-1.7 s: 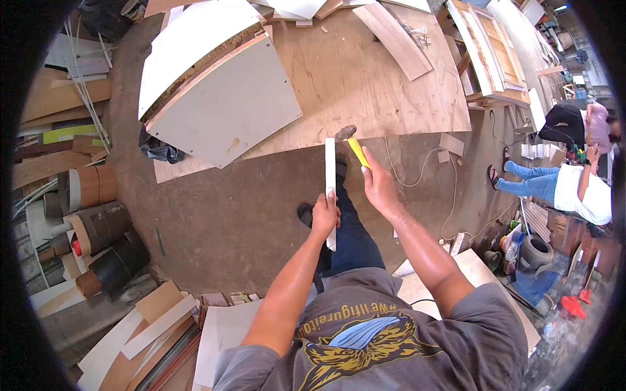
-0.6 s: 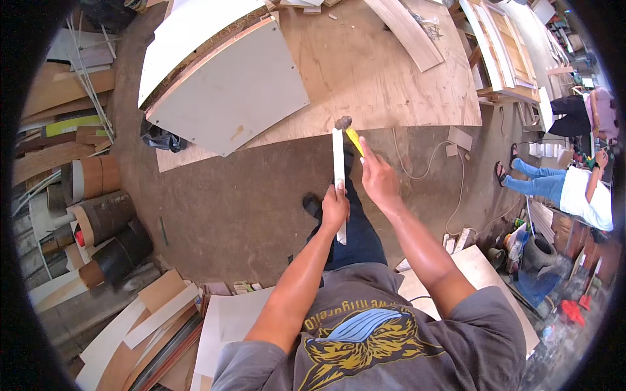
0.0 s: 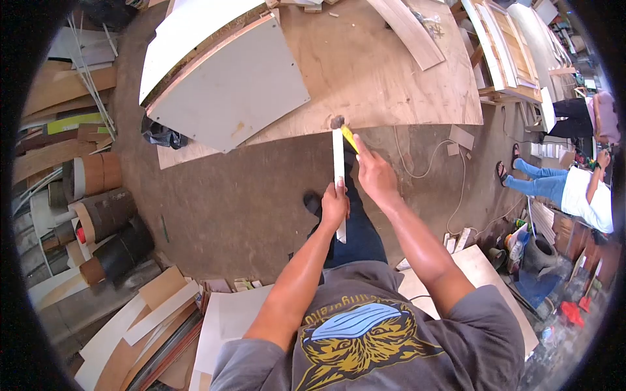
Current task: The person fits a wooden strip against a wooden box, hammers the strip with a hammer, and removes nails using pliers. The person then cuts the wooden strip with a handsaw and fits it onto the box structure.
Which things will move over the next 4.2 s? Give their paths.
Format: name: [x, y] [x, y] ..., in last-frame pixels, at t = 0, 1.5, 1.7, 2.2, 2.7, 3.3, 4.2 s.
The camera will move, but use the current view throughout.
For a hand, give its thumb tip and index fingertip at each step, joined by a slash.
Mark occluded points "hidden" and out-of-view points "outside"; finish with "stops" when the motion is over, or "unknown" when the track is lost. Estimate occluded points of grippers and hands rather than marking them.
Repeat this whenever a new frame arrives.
white wooden strip: [339, 182] [339, 178] [334, 174] [349, 161] [341, 137] [338, 129] [339, 128]
yellow-handled hammer: [362, 157] [374, 174] [376, 189] [379, 188] [386, 169] [377, 154] [377, 152]
left hand: [341, 181]/[344, 193] [342, 183]/[347, 188] [339, 174]/[343, 175] [352, 169]/[358, 171] [344, 145]/[336, 147] [340, 139]/[330, 141] [340, 136]/[331, 140]
right hand: [362, 161]/[358, 137] [364, 172]/[371, 177] [364, 192]/[372, 194] [362, 192]/[371, 186] [382, 166]/[385, 161] [377, 158]/[377, 135] [376, 154]/[376, 132]

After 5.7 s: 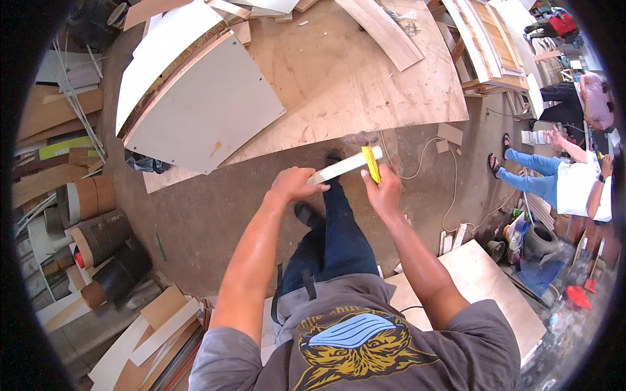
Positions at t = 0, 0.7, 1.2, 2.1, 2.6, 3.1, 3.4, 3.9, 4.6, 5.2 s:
white wooden strip: [328, 173] [334, 169] [318, 191] [311, 188] [310, 189] [309, 189] [308, 189] [304, 194] stops
yellow-handled hammer: [376, 176] [363, 195] [362, 181] [349, 171] [346, 171] [343, 170] [344, 171] [342, 170] [314, 161] [314, 156]
left hand: [325, 188]/[313, 183] [325, 163]/[315, 160] [315, 171]/[326, 188] [310, 165]/[318, 187] [308, 165]/[317, 189] [307, 165]/[316, 189] [306, 164]/[314, 188] [295, 173]/[309, 182] [288, 171]/[305, 182] [289, 171]/[306, 182]
right hand: [365, 171]/[377, 174] [354, 184]/[359, 189] [357, 177]/[358, 178] [347, 159]/[345, 149] [339, 162]/[340, 149] [339, 160]/[335, 154] [340, 160]/[337, 157] [336, 165]/[340, 153] [310, 161]/[304, 139] [311, 155]/[303, 133]

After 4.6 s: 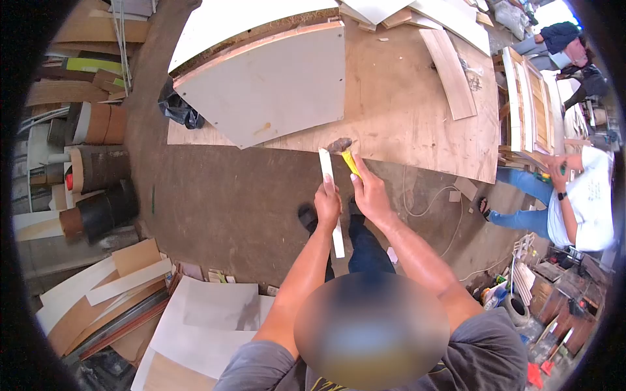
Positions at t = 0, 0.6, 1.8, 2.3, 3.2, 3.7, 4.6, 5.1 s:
white wooden strip: [332, 200] [333, 202] [333, 202] [337, 230] [333, 199] [330, 197] [317, 188] [317, 187]
yellow-handled hammer: [359, 177] [360, 172] [362, 167] [345, 186] [381, 174] [380, 175] [372, 170] [364, 169]
left hand: [326, 176]/[337, 192] [327, 177]/[337, 192] [326, 179]/[337, 194] [338, 189]/[345, 208] [325, 170]/[339, 185] [330, 174]/[337, 189] [322, 167]/[319, 184] [321, 165]/[317, 183]
right hand: [355, 176]/[358, 153] [357, 170]/[358, 147] [360, 169]/[361, 144] [350, 191]/[341, 170] [372, 172]/[378, 169] [371, 169]/[372, 161] [366, 168]/[368, 146] [362, 165]/[362, 143]

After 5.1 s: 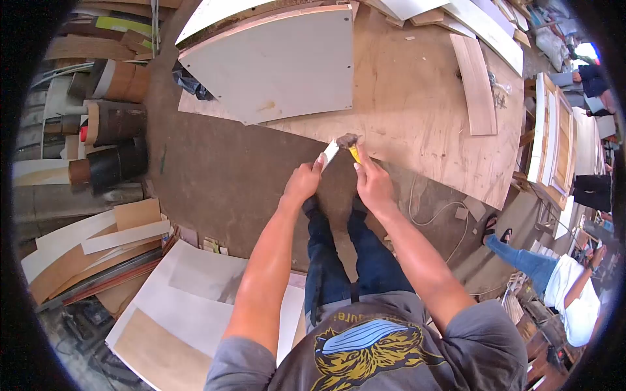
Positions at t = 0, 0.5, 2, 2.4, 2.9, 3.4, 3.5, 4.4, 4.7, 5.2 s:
white wooden strip: [313, 176] [310, 175] [301, 185] [301, 185] [301, 185] [299, 184] [305, 182] [302, 185] [325, 173] [349, 171]
yellow-handled hammer: [361, 167] [355, 170] [367, 162] [366, 162] [360, 165] [355, 170] [360, 175] [349, 214] [372, 206] [384, 208]
left hand: [320, 155]/[315, 172] [320, 160]/[318, 177] [319, 158]/[311, 172] [317, 157]/[311, 169] [317, 160]/[310, 172] [317, 156]/[308, 169] [318, 155]/[312, 174] [272, 155]/[292, 156] [296, 146]/[313, 150] [341, 169]/[353, 175]
right hand: [359, 162]/[363, 140] [354, 169]/[357, 146] [362, 160]/[369, 135] [360, 159]/[365, 134] [355, 166]/[355, 143] [353, 171]/[352, 149] [353, 169]/[360, 151] [325, 213]/[341, 206] [350, 201]/[365, 195] [366, 199]/[376, 197]

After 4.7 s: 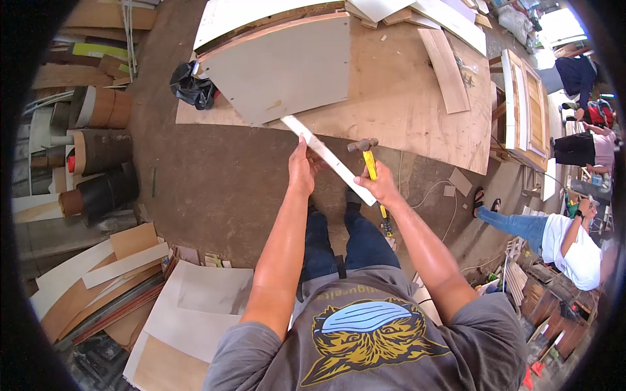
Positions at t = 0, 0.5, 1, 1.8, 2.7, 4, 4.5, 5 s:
white wooden strip: [330, 159] [349, 156] [353, 157] [345, 175] [328, 176] [366, 141] stops
yellow-handled hammer: [375, 182] [385, 183] [386, 188] [402, 188] [381, 189] [395, 158] [376, 168] [376, 163]
left hand: [301, 138]/[316, 141] [342, 155]/[352, 159] [363, 165]/[366, 169] [338, 186]/[338, 196] [315, 175]/[308, 191] [344, 145]/[347, 131] stops
right hand: [355, 180]/[367, 174] [367, 179]/[375, 176] [370, 180]/[376, 179] [389, 176]/[393, 179] [371, 184]/[374, 182] [382, 150]/[391, 142] [371, 165]/[378, 150] [371, 162]/[380, 145]

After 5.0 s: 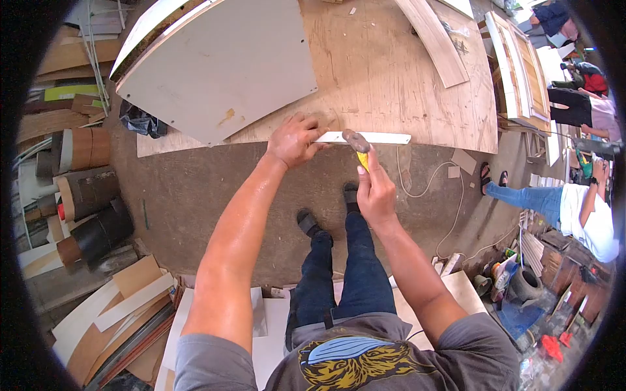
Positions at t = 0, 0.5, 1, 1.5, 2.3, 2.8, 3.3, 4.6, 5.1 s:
white wooden strip: [350, 137] [350, 137] [350, 138] [351, 139] [370, 53] [375, 22] outside [137, 191] [121, 205]
yellow-handled hammer: [368, 170] [362, 162] [362, 150] [365, 154] [414, 102] stops
light brown wood-grain board: [436, 38] [436, 38] [436, 38] [436, 38] [438, 31] [399, 19] [385, 43] stops
black-handled pliers: hidden hidden hidden hidden hidden [429, 8] [423, 14] [180, 209] [158, 263]
left hand: [323, 146]/[325, 131] [322, 145]/[323, 131] [320, 148]/[326, 134] [320, 149]/[324, 136] [372, 74]/[366, 80] [381, 39]/[385, 46] [378, 17]/[382, 25] [146, 236]/[165, 223] [128, 243]/[153, 245]
right hand: [362, 167]/[370, 143] [359, 159]/[360, 135] [359, 152]/[357, 129] [359, 152]/[362, 132] [410, 63]/[425, 47] [409, 50]/[424, 28] [424, 21]/[417, 15] [167, 192]/[168, 183] [156, 267]/[168, 251]

